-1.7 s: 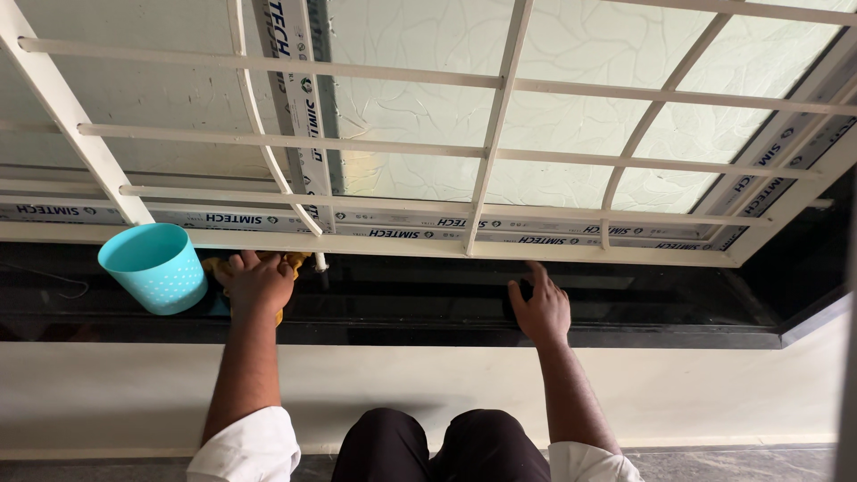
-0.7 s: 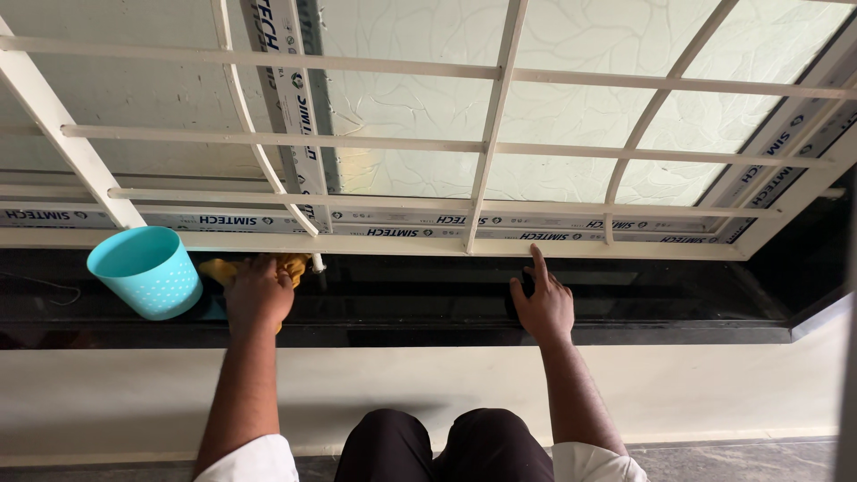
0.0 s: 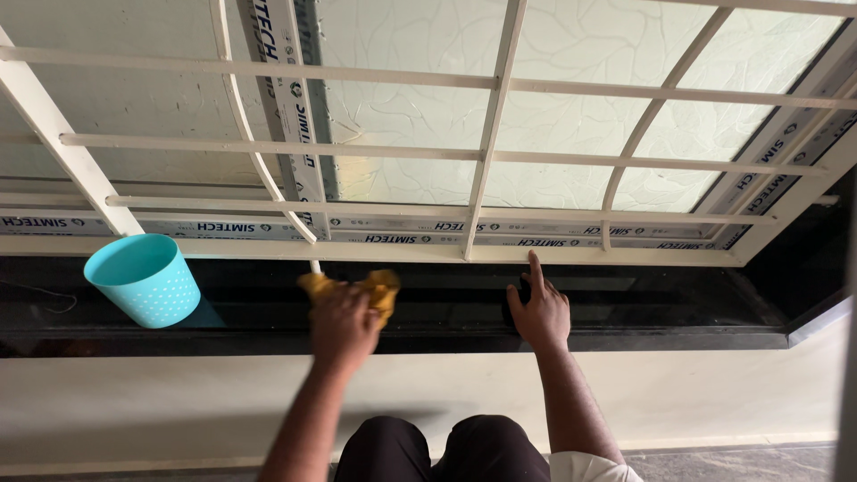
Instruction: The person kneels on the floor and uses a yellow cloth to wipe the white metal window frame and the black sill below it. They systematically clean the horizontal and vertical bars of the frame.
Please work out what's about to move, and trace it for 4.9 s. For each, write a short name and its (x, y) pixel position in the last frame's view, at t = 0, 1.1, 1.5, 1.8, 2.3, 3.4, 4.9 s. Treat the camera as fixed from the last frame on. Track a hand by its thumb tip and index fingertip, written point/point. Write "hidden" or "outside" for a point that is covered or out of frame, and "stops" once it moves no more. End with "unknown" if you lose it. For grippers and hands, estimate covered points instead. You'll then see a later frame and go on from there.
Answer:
yellow cloth: (352, 293) (433, 300) (469, 287) (360, 289) (492, 282) (615, 299) (464, 310)
left hand: (372, 308)/(363, 293) (372, 276)/(402, 273) (333, 281)/(312, 272) (325, 277)/(309, 271) (330, 281)/(311, 274) (325, 279)/(313, 277) (366, 310)/(363, 304)
right hand: (511, 289)/(534, 252) (425, 318)/(435, 289) (458, 289)/(463, 264) (361, 295)/(359, 268) (494, 281)/(500, 260) (595, 307)/(606, 291) (469, 329)/(468, 313)

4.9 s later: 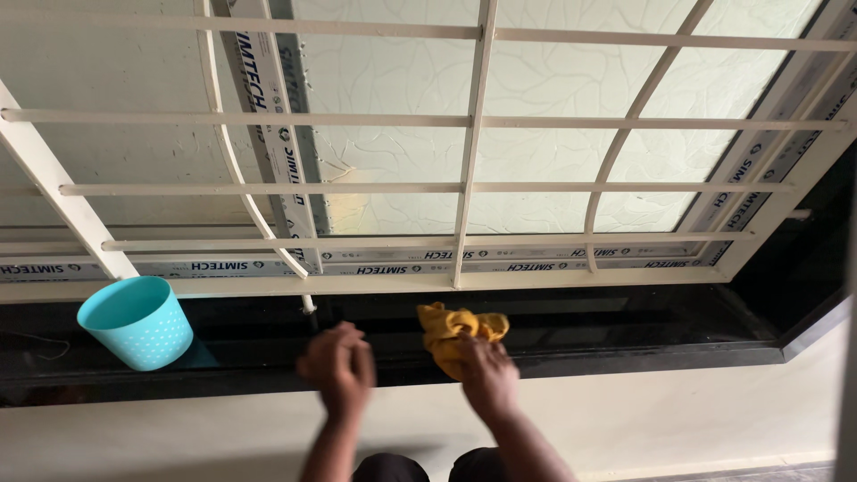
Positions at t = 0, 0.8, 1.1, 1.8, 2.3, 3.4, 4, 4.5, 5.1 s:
yellow cloth: (459, 335) (434, 320) (368, 326) (324, 336) (249, 312) (252, 310) (317, 317) (347, 303) (475, 314)
left hand: (360, 339)/(358, 333) (478, 345)/(451, 320) (393, 344)/(380, 332) (337, 358)/(334, 340) (271, 313)/(267, 302) (295, 308)/(286, 287) (356, 337)/(348, 319) (383, 305)/(367, 283) (473, 317)/(477, 306)
right hand: (465, 354)/(462, 338) (529, 318)/(530, 314) (525, 321)/(526, 314) (527, 322)/(527, 315) (524, 323)/(528, 314) (519, 322)/(521, 313) (521, 322)/(523, 312) (523, 325)/(525, 316) (514, 328)/(519, 312)

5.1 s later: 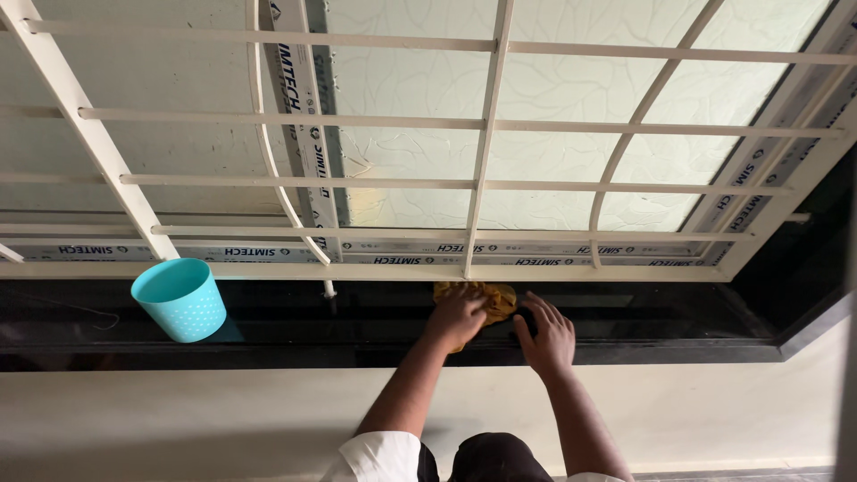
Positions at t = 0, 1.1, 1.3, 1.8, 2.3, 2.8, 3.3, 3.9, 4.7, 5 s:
yellow cloth: (479, 304) (538, 316) (519, 311) (452, 316) (588, 316) (490, 320) (595, 315) (650, 312) (634, 311) (634, 312)
left hand: (477, 307)/(481, 297) (406, 309)/(381, 281) (405, 312)/(382, 281) (406, 312)/(384, 283) (401, 302)/(384, 291) (400, 303)/(386, 292) (403, 303)/(392, 296) (519, 334)/(502, 309) unknown
right hand: (517, 318)/(522, 303) (524, 338)/(523, 320) (527, 329)/(530, 309) (456, 341)/(454, 319) (569, 327)/(576, 312) (500, 346)/(491, 323) (582, 332)/(581, 319) (631, 321)/(631, 312) (636, 335)/(632, 319) (636, 334)/(634, 318)

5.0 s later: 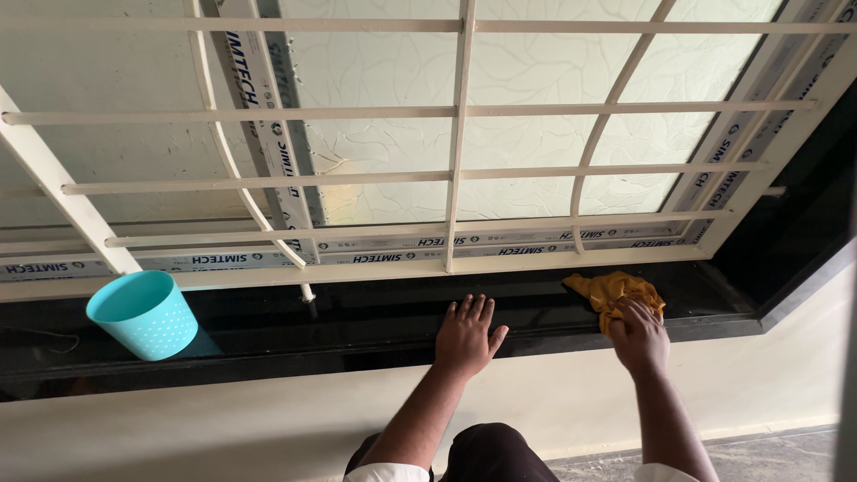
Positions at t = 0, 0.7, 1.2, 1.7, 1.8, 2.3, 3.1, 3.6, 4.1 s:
yellow cloth: (617, 296) (642, 299) (708, 302) (716, 292) (717, 293) (695, 273) (666, 268) (694, 273) (779, 332)
left hand: (505, 327)/(487, 300) (496, 330)/(480, 302) (493, 334)/(479, 306) (491, 333)/(477, 306) (492, 333)/(478, 306) (492, 334)/(478, 308) (485, 331)/(472, 303) stops
right hand: (621, 318)/(618, 302) (645, 322)/(647, 306) (692, 314)/(695, 308) (697, 296)/(706, 288) (701, 299)/(709, 295) (668, 269)/(682, 253) (654, 262)/(658, 246) (683, 273)/(695, 271) (835, 334)/(815, 345)

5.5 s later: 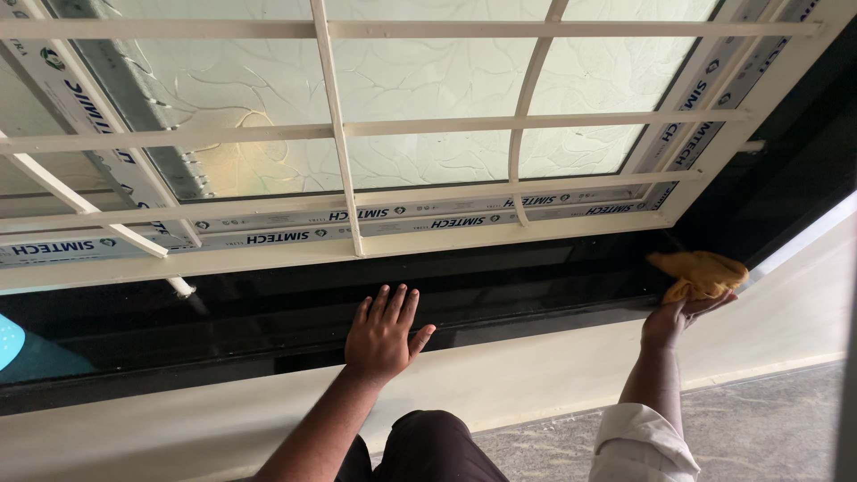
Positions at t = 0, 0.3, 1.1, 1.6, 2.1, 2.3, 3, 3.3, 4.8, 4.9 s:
yellow cloth: (699, 274) (667, 290) (641, 237) (648, 227) (710, 271) (626, 265) (685, 254) (723, 290) (647, 286) (615, 265)
right hand: (702, 287)/(738, 287) (596, 306)/(621, 286) (625, 231)/(641, 213) (620, 226)/(658, 201) (692, 282)/(691, 308) (596, 278)/(603, 265) (642, 238)/(664, 237) (700, 291)/(705, 295) (609, 298)/(615, 277) (591, 282)/(595, 262)

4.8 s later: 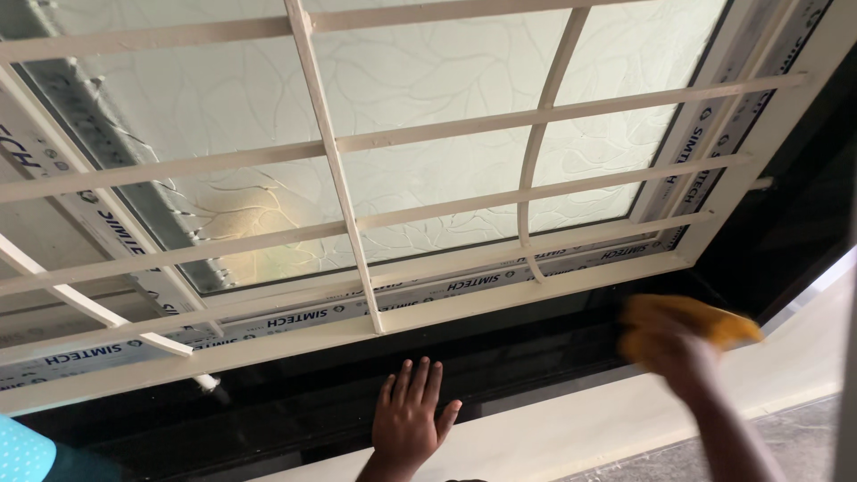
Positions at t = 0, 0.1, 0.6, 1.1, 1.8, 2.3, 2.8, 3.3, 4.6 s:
yellow cloth: (683, 327) (645, 306) (694, 286) (736, 317) (539, 347) (699, 316) (539, 391) (581, 368) (492, 196)
left hand: (457, 402)/(434, 365) (457, 401)/(435, 364) (454, 403)/(433, 367) (453, 402)/(431, 366) (446, 399)/(426, 365) (446, 402)/(426, 367) (442, 401)/(429, 369) (430, 460)/(429, 424) (334, 382)/(315, 339)
right hand: (644, 342)/(648, 319) (623, 325)/(623, 304) (660, 270)/(666, 255) (697, 309)/(708, 297) (518, 382)/(519, 369) (707, 344)/(744, 332) (492, 418)/(501, 398) (531, 393)/(534, 370) (417, 212)/(426, 181)

